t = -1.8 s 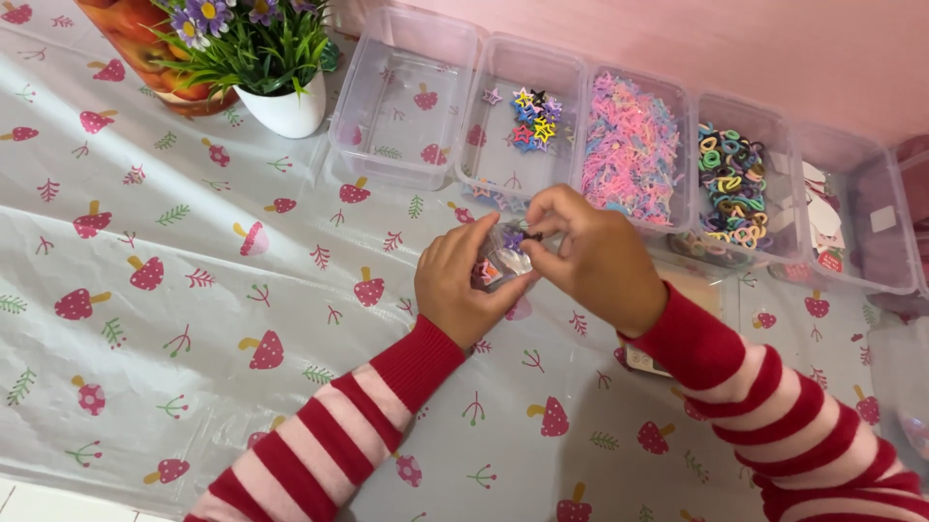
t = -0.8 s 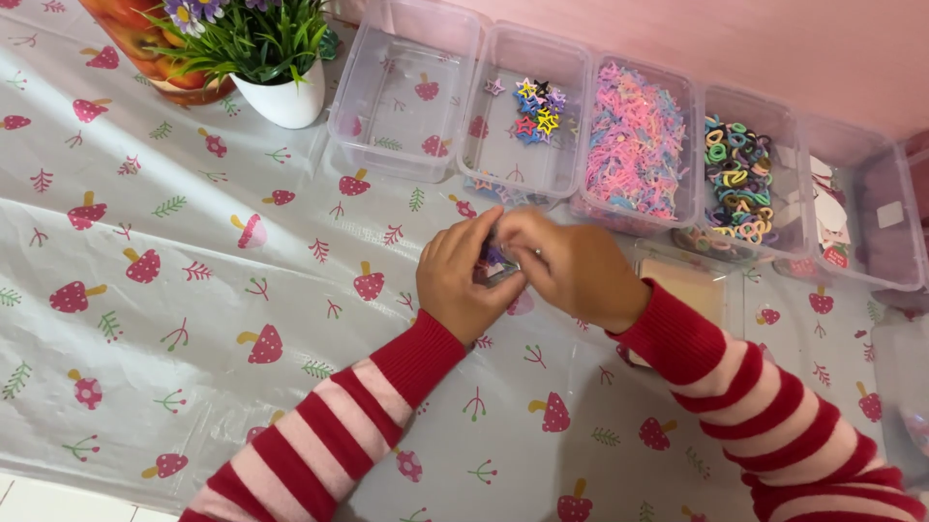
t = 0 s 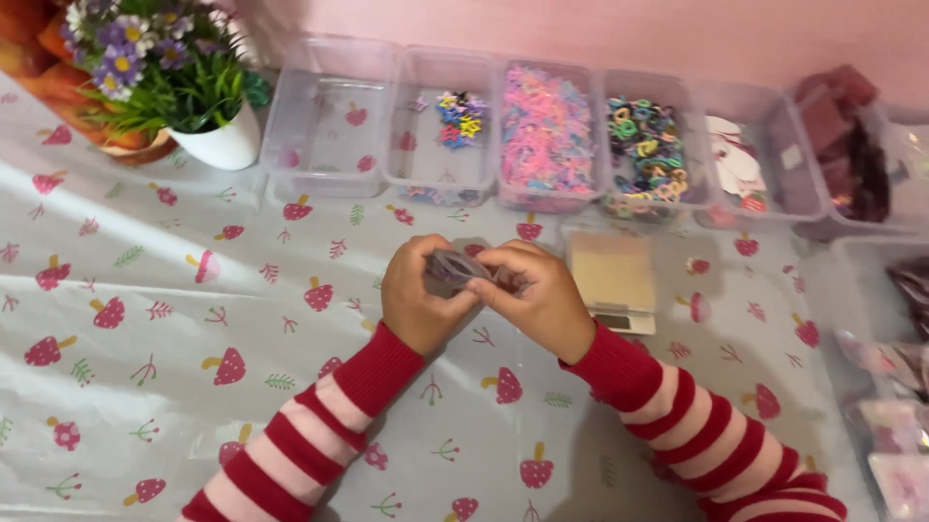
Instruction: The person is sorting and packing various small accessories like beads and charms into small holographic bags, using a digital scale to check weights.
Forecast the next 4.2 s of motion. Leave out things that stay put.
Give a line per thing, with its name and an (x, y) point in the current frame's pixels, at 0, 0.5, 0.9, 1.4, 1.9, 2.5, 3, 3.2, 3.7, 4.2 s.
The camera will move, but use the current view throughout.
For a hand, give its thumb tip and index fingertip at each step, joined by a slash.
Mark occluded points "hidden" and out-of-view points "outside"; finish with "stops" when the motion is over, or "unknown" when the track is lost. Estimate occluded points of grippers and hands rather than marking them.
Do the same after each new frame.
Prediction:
small holographic bag: (456, 270) (578, 336) (629, 362) (611, 350) outside outside outside stops
small holographic bag: hidden hidden hidden hidden hidden hidden (911, 160) (907, 158) outside (640, 215)
left hand: (484, 281)/(449, 251) (613, 349)/(606, 336) (675, 373)/(674, 360) (619, 361)/(624, 338) (639, 360)/(640, 359) (634, 366)/(636, 362) unknown
right hand: (475, 281)/(473, 263) (619, 350)/(621, 344) (690, 377)/(701, 377) (733, 368)/(733, 363) outside outside (909, 201)/(918, 188) (897, 201)/(918, 185) outside (669, 226)/(669, 221)

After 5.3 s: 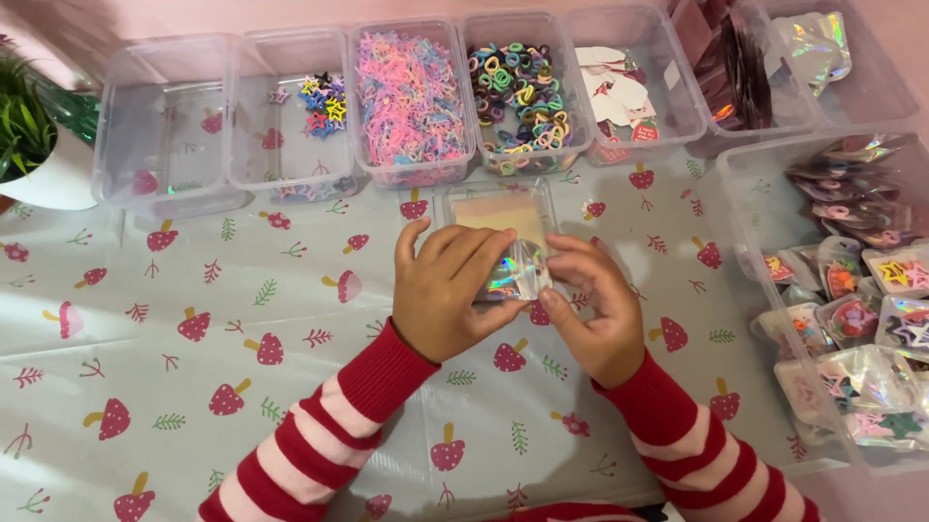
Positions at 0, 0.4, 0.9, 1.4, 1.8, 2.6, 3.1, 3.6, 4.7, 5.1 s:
small holographic bag: (514, 271) (522, 278) (539, 134) (546, 109) (544, 111) (532, 109) (530, 112) (475, 173) (311, 220) (311, 220)
red and white paper tag: hidden hidden hidden (609, 98) (626, 65) (533, 92) (510, 129) (477, 184) (321, 234) (320, 232)
left hand: (522, 291)/(513, 233) (531, 299)/(523, 249) (545, 170)/(532, 95) (555, 146)/(541, 73) (563, 157)/(533, 63) (547, 168)/(523, 63) (554, 147)/(520, 65) (515, 197)/(467, 132) (345, 231)/(303, 200) (346, 229)/(304, 200)
right hand: (539, 289)/(545, 258) (525, 302)/(515, 291) (629, 91)/(621, 80) (610, 117)/(609, 102) (645, 83)/(633, 57) (567, 142)/(529, 102) (570, 146)/(548, 129) (589, 104)/(571, 101) (336, 125)/(330, 121) (324, 125)/(320, 121)

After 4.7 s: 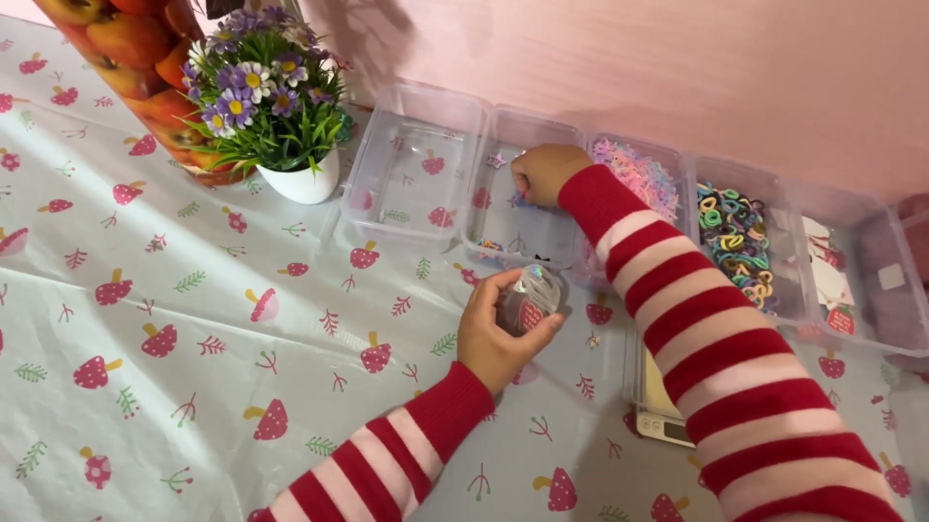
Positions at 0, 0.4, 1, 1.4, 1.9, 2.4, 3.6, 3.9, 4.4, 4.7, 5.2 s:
small holographic bag: (530, 300) (531, 301) (535, 301) (535, 300) (557, 313) (566, 332) (561, 321) stops
red and white paper tag: (530, 315) (533, 314) (534, 316) (536, 314) (544, 323) (555, 336) (569, 315) (561, 309) stops
blue and red star clips: hidden (503, 170) (503, 177) (500, 176) (557, 208) (580, 320) (544, 337) (537, 328) stops
left hand: (561, 323)/(520, 275) (565, 323)/(524, 276) (566, 324)/(525, 277) (568, 322)/(525, 275) (582, 340)/(547, 279) (590, 352)/(569, 293) (589, 350)/(554, 285) (579, 345)/(544, 283) (584, 345)/(548, 279) stops
right hand: (531, 200)/(528, 194) (524, 197)/(519, 192) (506, 181)/(508, 173) (501, 188)/(497, 181) (555, 224)/(552, 193) (595, 328)/(588, 304) (620, 211)/(607, 205) (531, 181)/(520, 181) (525, 159)/(520, 163) (545, 193)/(543, 188) (528, 179)/(519, 166)

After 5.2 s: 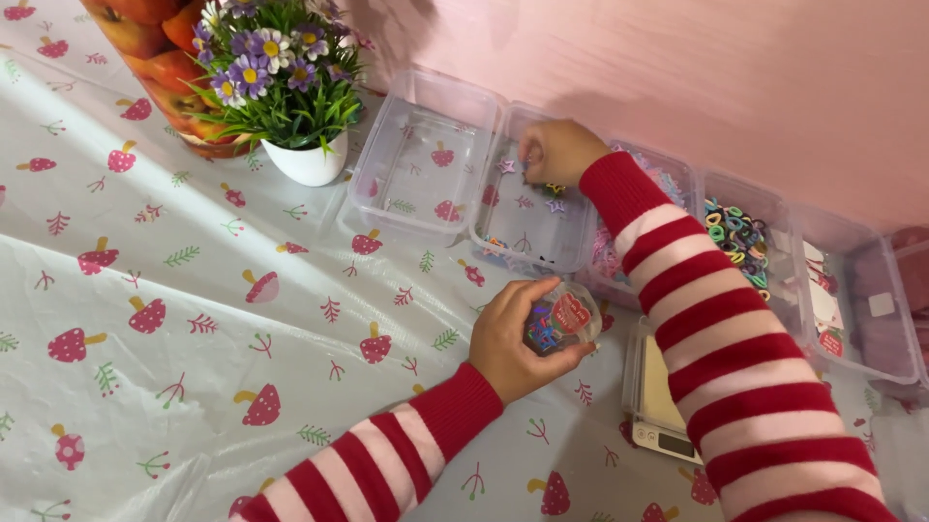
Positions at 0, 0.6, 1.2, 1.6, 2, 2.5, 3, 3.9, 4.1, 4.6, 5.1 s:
small holographic bag: (562, 319) (562, 320) (564, 322) (562, 321) (562, 317) (567, 331) (563, 336) (563, 334) (564, 333) (558, 337) (575, 350)
red and white paper tag: (569, 312) (569, 314) (571, 316) (571, 314) (567, 314) (564, 329) (560, 333) (560, 330) (558, 331) hidden hidden
yellow and lilac star clips: hidden (504, 177) (511, 162) (510, 162) (520, 147) (597, 318) (589, 336) (571, 325) (572, 325) (552, 332) (561, 354)
left hand: (591, 348)/(556, 278) (589, 351)/(557, 280) (591, 353)/(559, 283) (588, 351)/(558, 280) (588, 345)/(555, 281) (586, 351)/(565, 288) (585, 358)/(569, 296) (584, 353)/(571, 295) (585, 353)/(573, 295) (580, 354)/(568, 293) (602, 375)/(567, 329)
right hand: (535, 179)/(526, 165) (507, 173)/(501, 169) (521, 155)/(515, 151) (507, 172)/(505, 164) (532, 151)/(519, 135) (605, 321)/(600, 305) (605, 334)/(602, 317) (588, 329)/(587, 313) (589, 332)/(599, 304) (590, 344)/(591, 310) (603, 375)/(603, 363)

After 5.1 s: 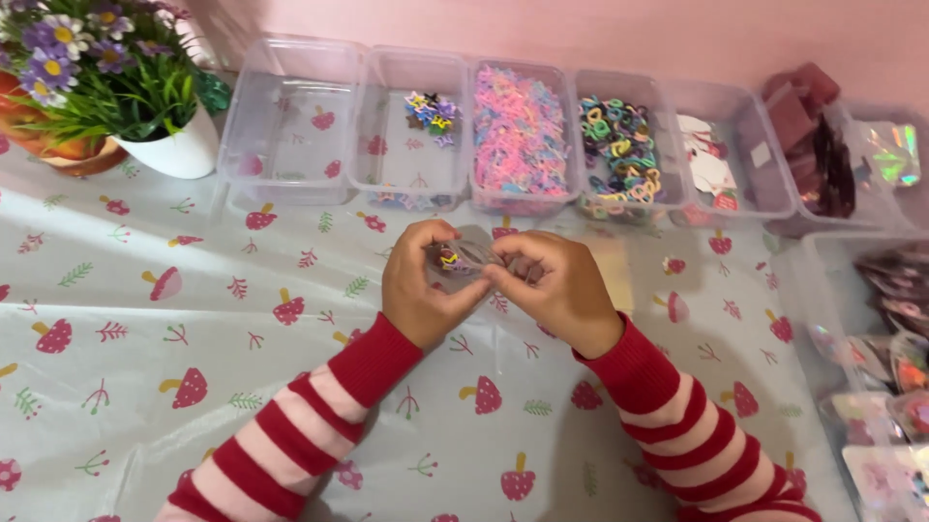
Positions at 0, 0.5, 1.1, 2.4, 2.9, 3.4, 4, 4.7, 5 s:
small holographic bag: (463, 255) (584, 367) (800, 428) hidden hidden hidden outside stops
small holographic bag: hidden hidden hidden (899, 149) (904, 138) outside (652, 319) (630, 325) (633, 326)
left hand: (495, 272)/(450, 237) (603, 368)/(597, 353) (702, 425)/(709, 395) unknown
right hand: (492, 271)/(490, 259) (627, 383)/(639, 375) (838, 433)/(841, 427) outside (886, 179)/(888, 158) outside (661, 294)/(647, 300) (627, 337)/(631, 309) (638, 327)/(642, 300)

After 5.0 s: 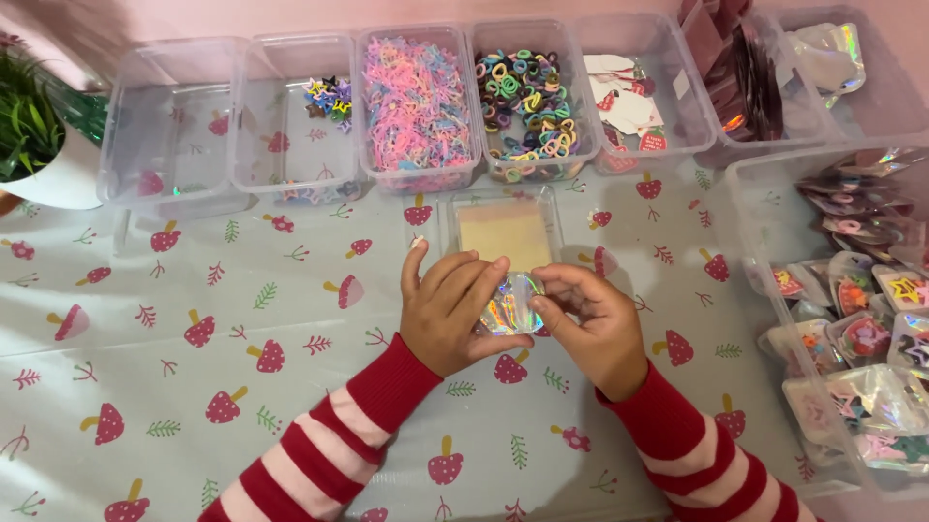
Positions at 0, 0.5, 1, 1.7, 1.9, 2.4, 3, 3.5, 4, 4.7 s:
small holographic bag: (512, 304) (502, 296) (524, 287) (570, 137) (568, 137) (551, 145) (516, 170) (520, 183) (346, 248) (307, 251)
red and white paper tag: hidden hidden hidden hidden hidden (598, 119) (495, 182) (503, 180) (337, 261) (319, 266)
left hand: (537, 335)/(505, 262) (523, 304)/(504, 261) (528, 308)/(514, 257) (575, 176)/(560, 100) (576, 176)/(559, 102) (574, 179)/(530, 110) (543, 190)/(505, 126) (562, 199)/(516, 127) (389, 266)/(336, 218) (365, 272)/(319, 222)
right hand: (536, 300)/(538, 271) (525, 310)/(522, 291) (537, 304)/(525, 289) (623, 159)/(640, 139) (619, 159)/(632, 152) (620, 113)/(630, 95) (526, 197)/(512, 174) (556, 187)/(534, 175) (514, 167)/(498, 179) (341, 96)/(335, 103)

